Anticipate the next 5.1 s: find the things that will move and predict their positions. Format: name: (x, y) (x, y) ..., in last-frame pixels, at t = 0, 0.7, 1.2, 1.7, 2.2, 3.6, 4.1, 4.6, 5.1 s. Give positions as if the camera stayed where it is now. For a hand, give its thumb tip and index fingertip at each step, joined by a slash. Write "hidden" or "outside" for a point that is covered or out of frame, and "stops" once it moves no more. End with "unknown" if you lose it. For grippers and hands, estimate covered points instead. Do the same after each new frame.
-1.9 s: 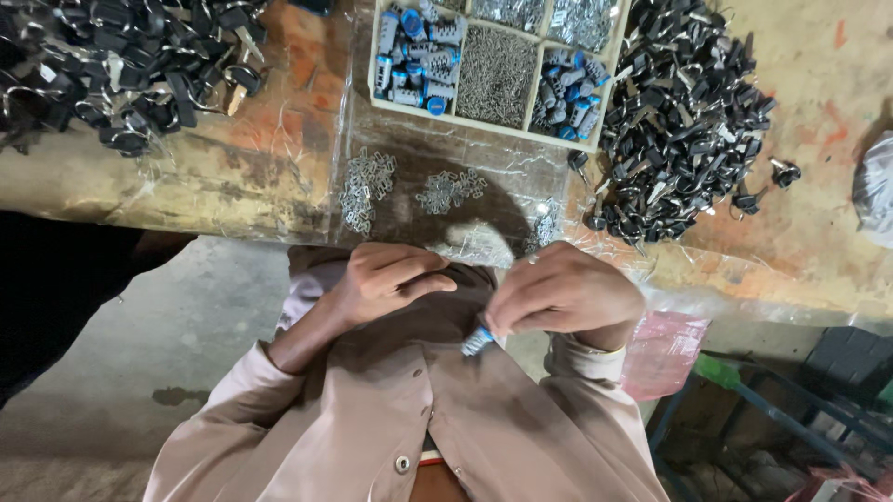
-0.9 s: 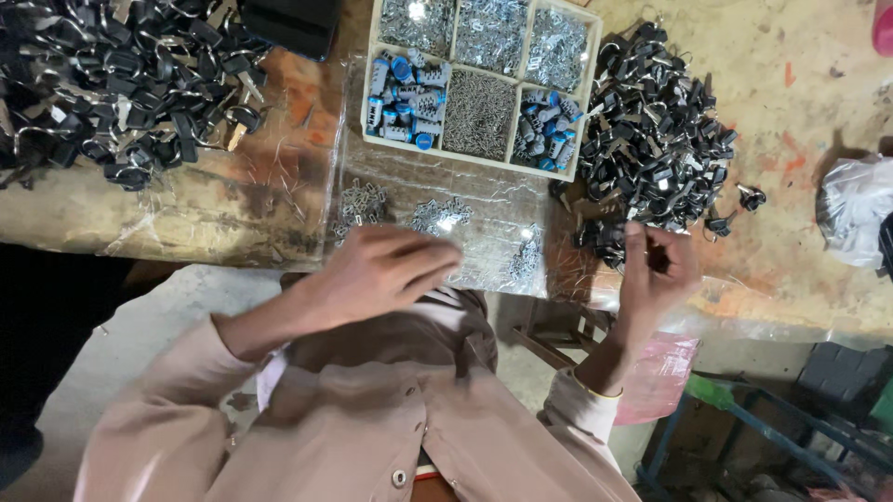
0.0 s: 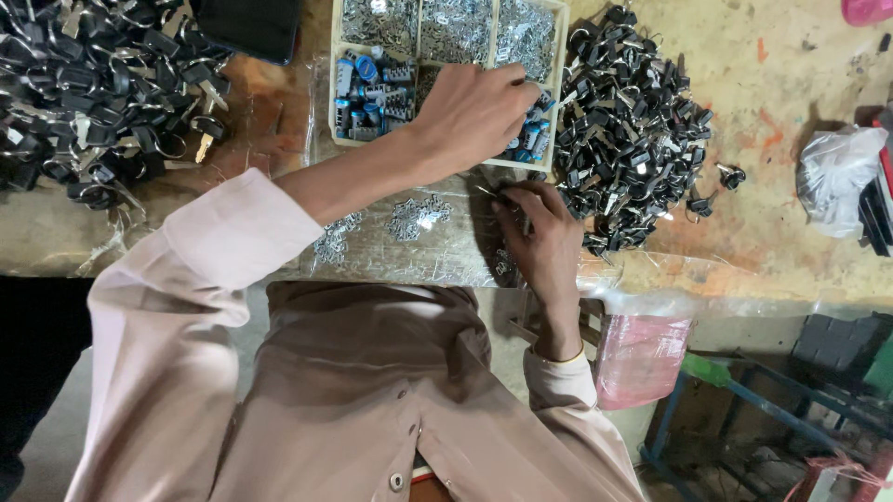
black-headed key set: (505, 201) (499, 193) (494, 187) stops
blue-capped lock cylinder: hidden (433, 93) (434, 88) (438, 102) (434, 105) (440, 101) (432, 113) (439, 104) (439, 108)
left hand: (519, 109)/(521, 95) (425, 107)/(430, 80) (426, 101)/(425, 70) (435, 117)/(434, 87) (432, 119)/(428, 93) (429, 117)/(427, 88) (433, 126)/(427, 100) (430, 119)/(429, 92) (430, 118)/(430, 92)
right hand: (497, 204)/(507, 188) (463, 137)/(471, 121) (459, 113)/(466, 98) (463, 104)/(455, 100) (452, 112)/(455, 95) (464, 116)/(469, 101) (446, 113)/(441, 105) (458, 118)/(454, 100) (462, 100)/(464, 93)

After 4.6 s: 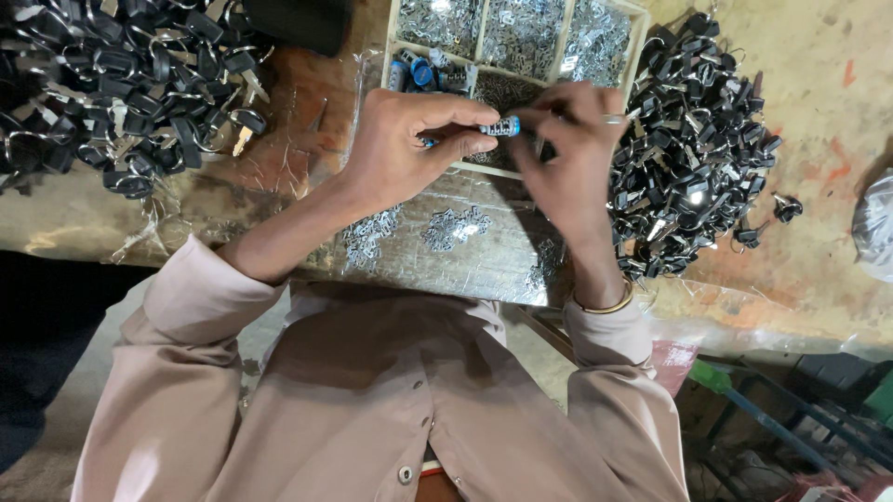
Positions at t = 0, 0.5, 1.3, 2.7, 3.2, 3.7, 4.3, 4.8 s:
blue-capped lock cylinder: (501, 127) (500, 132) (502, 130) (503, 132) (497, 131) (500, 128) (442, 225) (424, 299)
left hand: (488, 142)/(492, 114) (488, 141)/(493, 115) (486, 137)/(485, 119) (485, 139)/(484, 118) (485, 140)/(484, 120) (485, 138)/(483, 120) (428, 232)/(422, 217) (411, 307)/(414, 286)
right hand: (514, 137)/(514, 118) (525, 125)/(529, 117) (519, 122)/(526, 115) (526, 126)/(526, 121) (513, 134)/(516, 122) (563, 179)/(565, 162) (472, 287)/(491, 258) (469, 308)/(477, 291)

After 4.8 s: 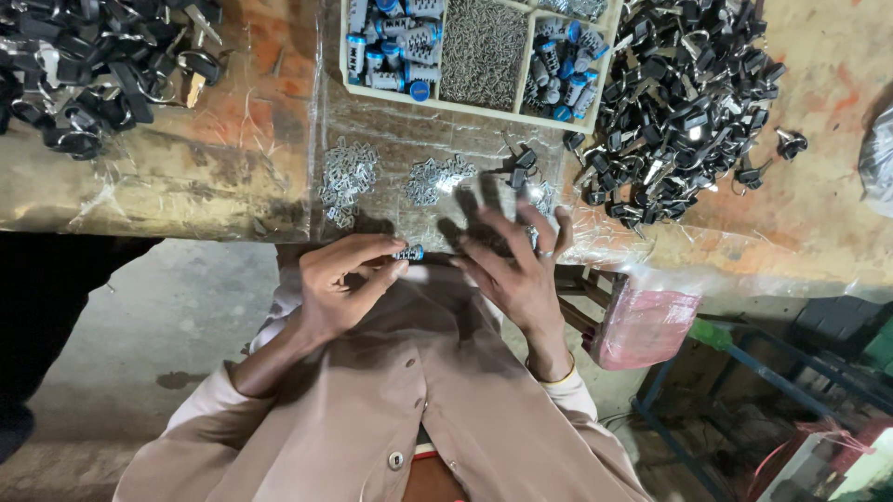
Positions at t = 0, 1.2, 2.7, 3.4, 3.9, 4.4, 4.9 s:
blue-capped lock cylinder: (409, 254) (378, 238) (360, 238) (406, 239) stops
left hand: (396, 263)/(396, 241) (369, 256)/(361, 235) (355, 255)/(345, 235) (396, 256)/(393, 238) stops
right hand: (458, 264)/(464, 244) (409, 239)/(392, 217) (379, 248)/(384, 210) (443, 238)/(442, 225) (422, 253)/(441, 221) (445, 264)/(453, 241) (428, 256)/(430, 247)

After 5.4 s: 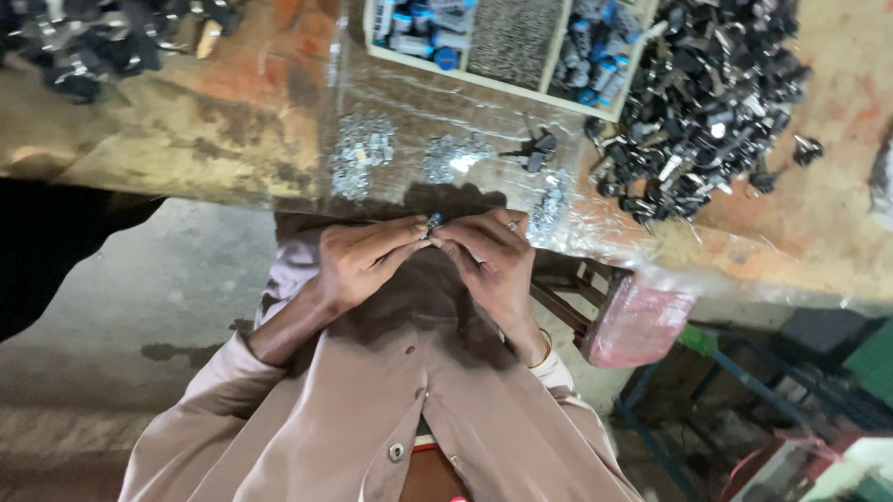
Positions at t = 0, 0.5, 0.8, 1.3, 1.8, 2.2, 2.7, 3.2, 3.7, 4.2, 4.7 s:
black-headed key set: (539, 149) (539, 149) (539, 149) (539, 149) (539, 149) (539, 149) (539, 149) (539, 149) (539, 149) (545, 154) (480, 228)
blue-capped lock cylinder: (433, 223) (434, 229) (424, 219) (426, 218) (420, 218) (417, 213) (415, 213) (421, 215) (422, 212) (422, 240) (422, 232)
left hand: (419, 241)/(418, 226) (419, 243)/(418, 225) (412, 233)/(409, 215) (408, 236)/(411, 213) (408, 230)/(403, 213) (408, 230)/(403, 210) (409, 231)/(404, 208) (401, 235)/(406, 215) (406, 233)/(407, 219) (409, 241)/(426, 226) (406, 227)/(425, 217)
right hand: (437, 242)/(443, 231) (487, 252)/(507, 223) (476, 260)/(473, 245) (433, 231)/(448, 219) (452, 221)/(452, 197) (454, 241)/(453, 226) (436, 232)/(441, 221) (424, 238)/(459, 218) (423, 232)/(446, 203) (527, 184)/(547, 165) (473, 241)/(479, 219)

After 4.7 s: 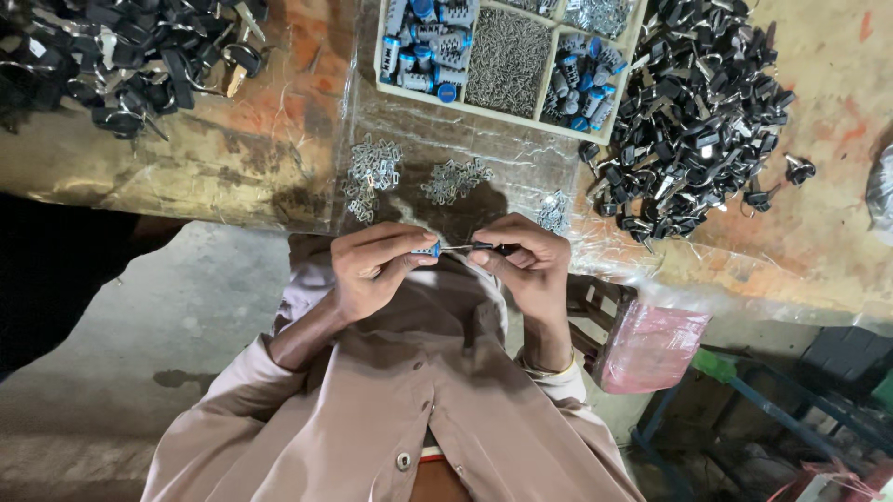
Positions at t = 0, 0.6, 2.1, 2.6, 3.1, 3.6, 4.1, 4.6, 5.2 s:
blue-capped lock cylinder: hidden hidden hidden (514, 40) (494, 38) (497, 47) (491, 60) (495, 56) (486, 64)
left hand: (412, 245)/(429, 236) (446, 283)/(440, 258) (548, 63)/(565, 53) (519, 43)/(519, 12) (484, 57)/(491, 17) (488, 66)/(489, 30) (489, 80)/(482, 46) stops
right hand: (476, 258)/(480, 237) (629, 195)/(599, 188) (555, 175)/(570, 146) (516, 92)/(524, 77) (526, 54)/(541, 40) (527, 48)/(542, 41) (507, 70)/(504, 46) (514, 60)/(516, 44) (500, 72)/(501, 51)

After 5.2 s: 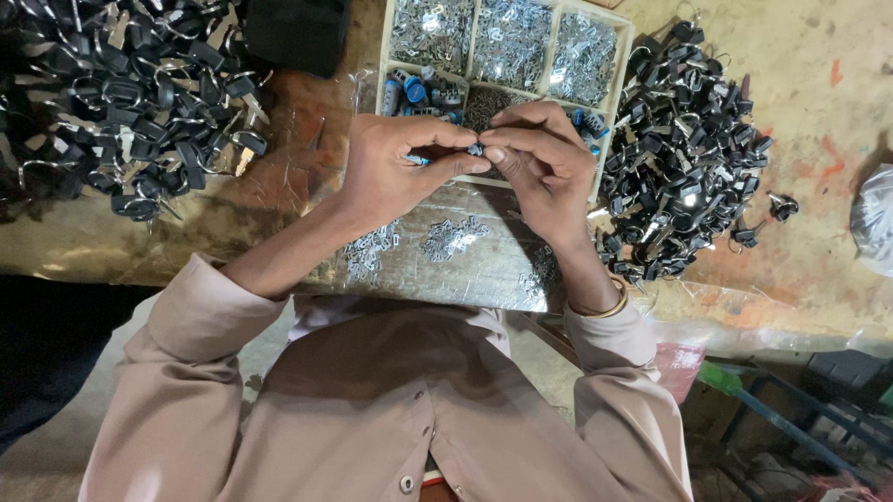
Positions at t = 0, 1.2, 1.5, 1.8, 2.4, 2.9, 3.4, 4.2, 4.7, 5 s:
right hand: (490, 152)/(489, 135) (489, 159)/(490, 145) (490, 156)/(493, 146) (498, 148)/(495, 134) (492, 152)/(489, 138) (509, 139)/(515, 127) (496, 147)/(492, 133) (516, 128)/(524, 123) (500, 146)/(496, 132) (538, 129)/(526, 100)

